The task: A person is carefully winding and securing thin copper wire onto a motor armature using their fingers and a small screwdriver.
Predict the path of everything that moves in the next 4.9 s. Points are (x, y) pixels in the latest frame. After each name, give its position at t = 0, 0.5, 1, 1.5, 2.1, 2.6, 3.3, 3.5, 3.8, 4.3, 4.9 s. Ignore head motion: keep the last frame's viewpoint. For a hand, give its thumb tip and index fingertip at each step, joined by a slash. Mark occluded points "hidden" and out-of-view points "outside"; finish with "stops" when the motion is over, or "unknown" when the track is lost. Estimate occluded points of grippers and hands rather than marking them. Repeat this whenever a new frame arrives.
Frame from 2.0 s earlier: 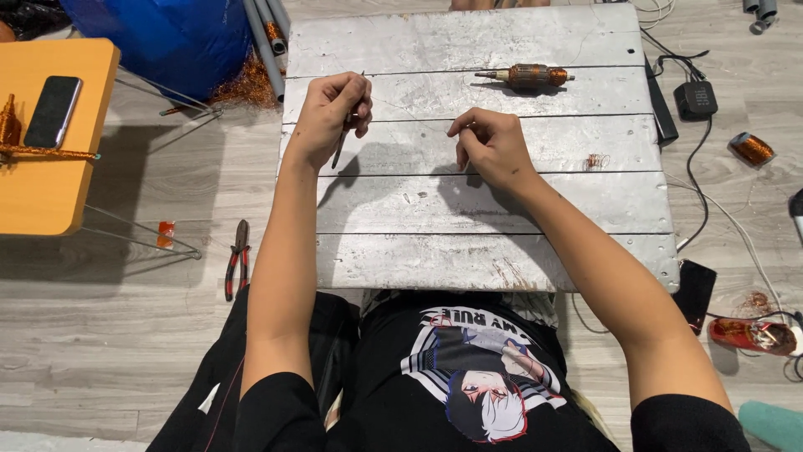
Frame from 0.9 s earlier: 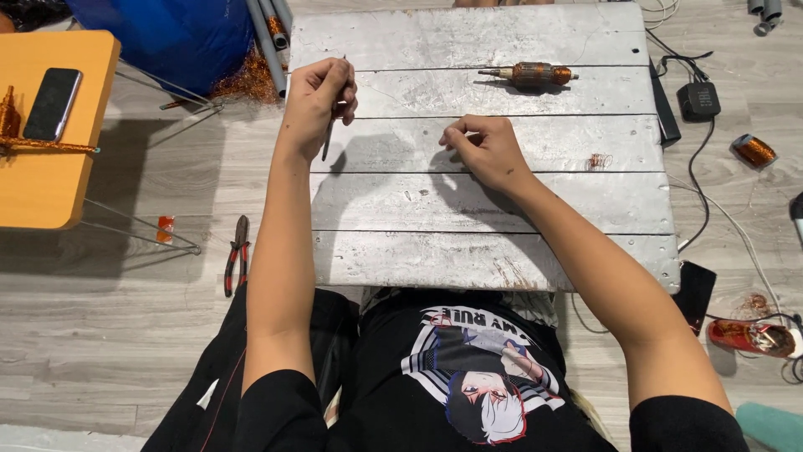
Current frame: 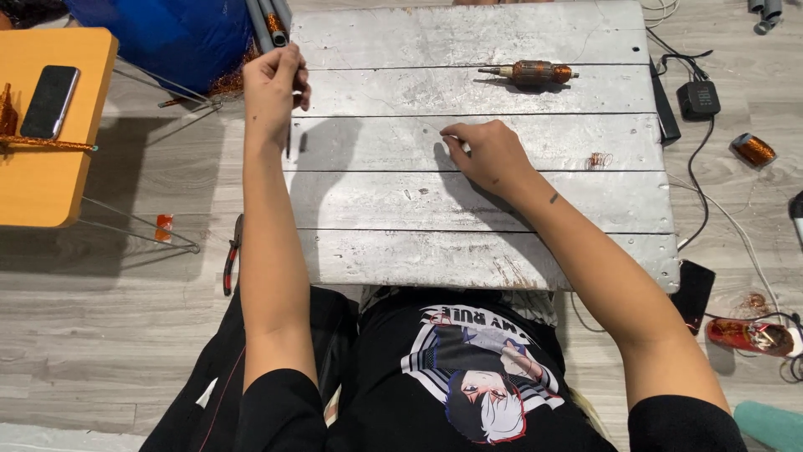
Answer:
small screwdriver wound with copper wire: (290, 98) (274, 98) (260, 96) (351, 97) (405, 133) (411, 135) (411, 153) (405, 131) (409, 139) (407, 137) (411, 152)
left hand: (295, 46)/(304, 72) (275, 49)/(286, 78) (257, 44)/(268, 77) (384, 88)/(387, 98) (419, 139)/(426, 130) (425, 142)/(427, 138) (425, 155)/(423, 146) (418, 135)/(415, 126) (420, 144)/(420, 141) (420, 144)/(421, 139) (422, 155)/(423, 151)
right hand: (446, 141)/(443, 135) (467, 145)/(453, 143) (462, 136)/(457, 136) (431, 144)/(435, 98) (440, 135)/(440, 137) (441, 137)/(440, 135) (437, 136)/(439, 134) (434, 147)/(434, 145) (435, 143)/(432, 139) (432, 139)/(432, 138) (434, 134)/(433, 133)

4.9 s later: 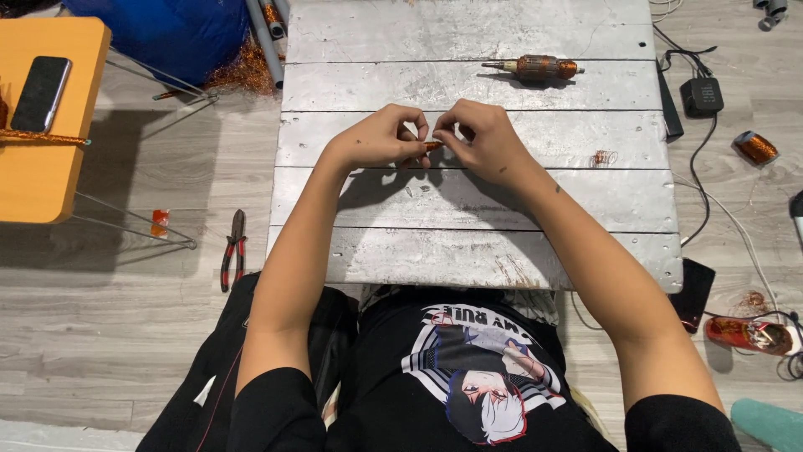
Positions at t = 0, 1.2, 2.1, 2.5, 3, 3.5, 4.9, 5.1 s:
small screwdriver wound with copper wire: (414, 148) (409, 134) (411, 140) (412, 156) (406, 123) (391, 103) (409, 104) (407, 99)
left hand: (425, 152)/(426, 148) (420, 135)/(413, 118) (419, 139)/(420, 123) (421, 158)/(426, 148) (428, 115)/(431, 126) (417, 88)/(413, 111) (433, 91)/(429, 108) (429, 89)/(430, 105)
right hand: (438, 131)/(437, 129) (439, 139)/(438, 137) (440, 140)/(437, 136) (438, 136)/(441, 137) (440, 135)/(434, 125) (458, 110)/(451, 97) (460, 120)/(456, 112) (464, 123)/(471, 118)

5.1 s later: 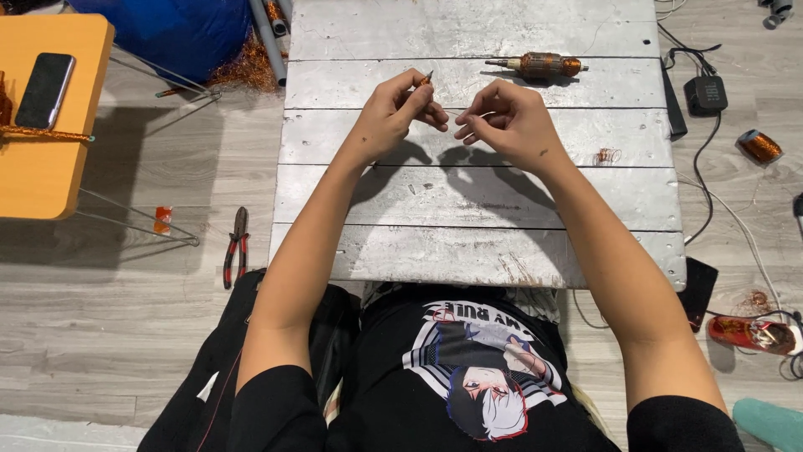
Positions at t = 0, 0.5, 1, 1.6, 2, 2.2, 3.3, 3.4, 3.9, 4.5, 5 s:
small screwdriver wound with copper wire: (409, 97) (401, 93) (403, 93) (404, 93) (405, 93) (392, 91) (275, 60) (265, 56) (183, 48) (341, 86) (398, 114)
left hand: (432, 86)/(432, 102) (426, 81)/(426, 99) (425, 82)/(424, 101) (426, 82)/(425, 101) (427, 83)/(425, 99) (415, 80)/(414, 96) (291, 37)/(302, 53) (274, 32)/(287, 54) (181, 25)/(197, 30) (368, 74)/(372, 80) (424, 117)/(424, 114)
right hand: (466, 121)/(474, 115) (472, 123)/(464, 112) (466, 115)/(467, 114) (473, 101)/(477, 107) (481, 116)/(467, 121) (456, 137)/(453, 129) (448, 142)/(449, 147) (454, 136)/(452, 144) (449, 137)/(448, 140) (470, 126)/(466, 90) (457, 128)/(447, 112)

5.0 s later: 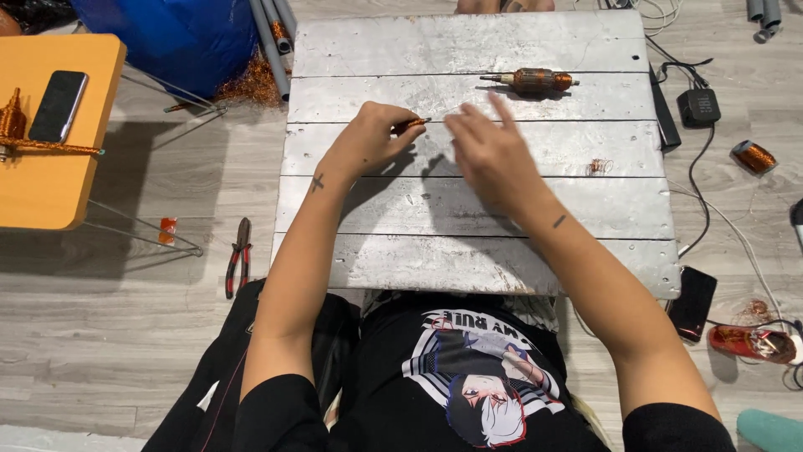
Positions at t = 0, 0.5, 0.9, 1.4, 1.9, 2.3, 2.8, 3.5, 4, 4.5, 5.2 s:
small screwdriver wound with copper wire: (397, 128) (415, 136) (416, 149) (414, 149) (414, 134) (420, 146) (415, 156) (421, 160) (409, 129) (421, 165) (410, 137)
left hand: (421, 131)/(421, 127) (439, 139)/(429, 130) (431, 158)/(430, 144) (431, 156)/(435, 151) (429, 140)/(431, 125) (432, 154)/(430, 142) (433, 157)/(432, 153) (436, 162)/(436, 169) (421, 127)/(425, 134) (437, 166)/(437, 176) (427, 130)/(429, 142)
right hand: (454, 141)/(444, 126) (438, 147)/(438, 138) (440, 148)/(438, 145) (444, 143)/(442, 140) (442, 147)/(438, 141) (448, 144)/(442, 138) (445, 140)/(444, 138) (449, 133)/(447, 131) (441, 148)/(441, 144) (447, 137)/(444, 134) (445, 143)/(445, 139)

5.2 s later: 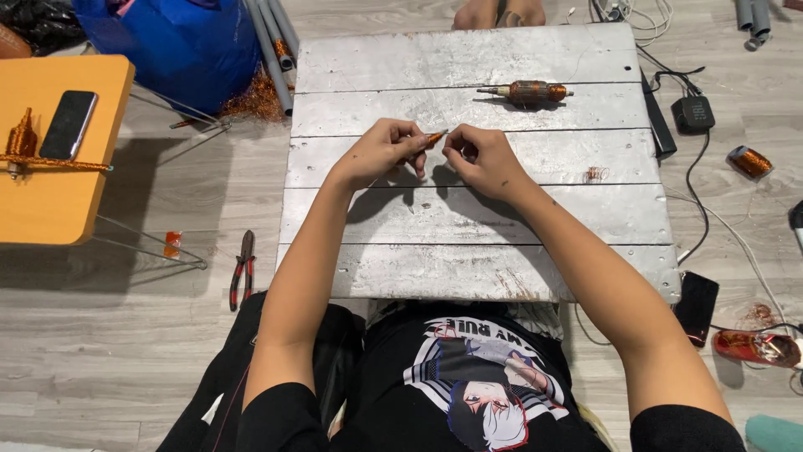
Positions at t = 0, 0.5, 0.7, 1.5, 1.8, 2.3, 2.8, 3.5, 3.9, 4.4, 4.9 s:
small screwdriver wound with copper wire: (413, 148) (421, 183) (421, 182) (423, 171) (425, 174) (416, 166) (416, 150) (415, 147) (423, 181) (421, 153) (417, 155)
left hand: (429, 141)/(431, 153) (438, 181)/(435, 195) (436, 178)/(434, 190) (433, 165)/(434, 181) (440, 171)/(439, 189) (432, 159)/(431, 177) (431, 144)/(435, 161) (430, 144)/(433, 160) (437, 179)/(434, 193) (433, 150)/(433, 163) (434, 162)/(434, 167)

